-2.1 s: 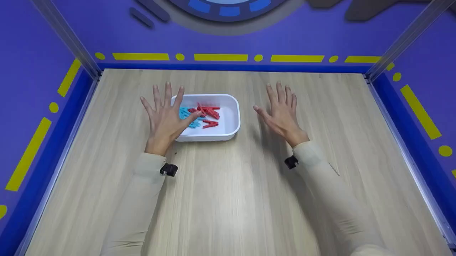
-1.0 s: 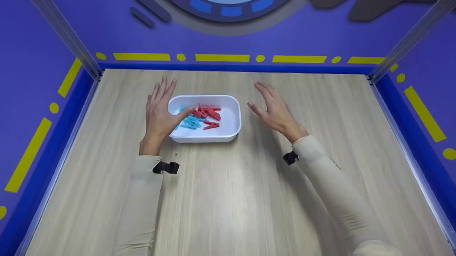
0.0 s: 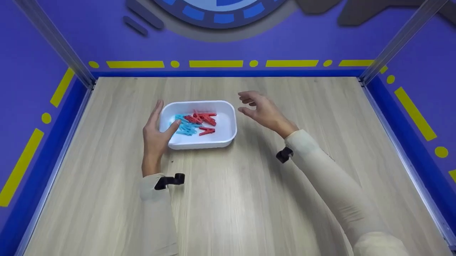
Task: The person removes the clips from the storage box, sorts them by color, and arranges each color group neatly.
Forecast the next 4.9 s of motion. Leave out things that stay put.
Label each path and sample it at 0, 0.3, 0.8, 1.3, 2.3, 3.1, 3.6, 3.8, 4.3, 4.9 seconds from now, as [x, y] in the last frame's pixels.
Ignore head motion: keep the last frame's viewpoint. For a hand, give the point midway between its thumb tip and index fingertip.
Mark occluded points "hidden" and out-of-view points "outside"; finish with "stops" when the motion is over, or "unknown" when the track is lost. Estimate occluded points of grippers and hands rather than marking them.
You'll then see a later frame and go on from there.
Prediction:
red clothespin: [209, 121] [209, 121] [209, 121] [209, 121] [209, 121] [210, 120] [212, 117] [213, 113] [238, 101] [252, 109]
left hand: [174, 114] [173, 118] [173, 122] stops
right hand: [242, 105] [239, 108] [229, 113] [221, 117] [209, 121] [212, 125] [213, 122] [216, 117] [241, 105] [256, 112]

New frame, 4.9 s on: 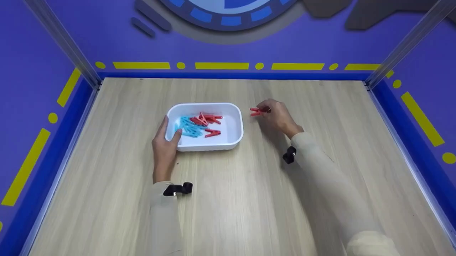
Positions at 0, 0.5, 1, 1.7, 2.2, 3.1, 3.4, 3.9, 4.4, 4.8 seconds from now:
right hand: [262, 114] [263, 122] [265, 118] [257, 118] [256, 116] [256, 115] [258, 114] [253, 111] [228, 118] [218, 129]

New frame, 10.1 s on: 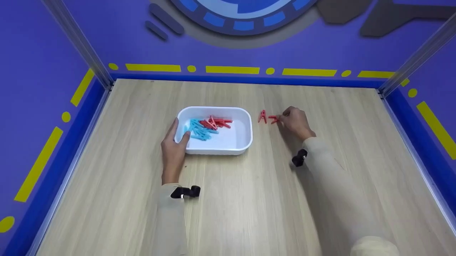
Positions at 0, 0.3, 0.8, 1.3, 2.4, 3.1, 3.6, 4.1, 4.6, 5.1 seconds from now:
right hand: [283, 119] [280, 116] [276, 118] [276, 118] [239, 113] [220, 124] [218, 126] stops

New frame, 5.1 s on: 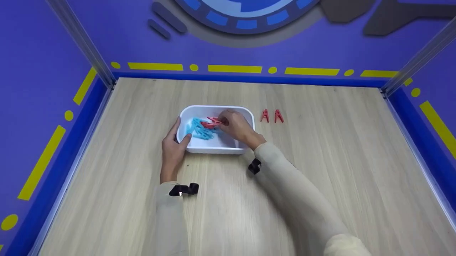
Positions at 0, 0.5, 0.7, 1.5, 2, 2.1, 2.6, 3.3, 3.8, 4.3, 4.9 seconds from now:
red clothespin: [214, 122] [227, 123] [230, 124] [272, 120] [288, 130] [289, 131] [294, 130] [296, 130] [297, 129] [295, 123] [291, 117]
right hand: [221, 126] [234, 125] [239, 126] [281, 123] [296, 132] [298, 133] [302, 133] [300, 128] [297, 132] [296, 128] [292, 122]

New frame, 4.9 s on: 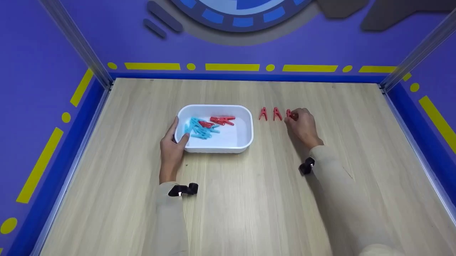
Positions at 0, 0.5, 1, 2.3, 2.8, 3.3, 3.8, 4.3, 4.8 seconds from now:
red clothespin: [222, 119] [222, 119] [222, 119] [222, 119] [217, 120] [215, 122] [214, 124] [215, 124] [214, 120]
right hand: [291, 119] [290, 117] [290, 113] [224, 119] [222, 121] [222, 127] [220, 127] [221, 129] [219, 124]

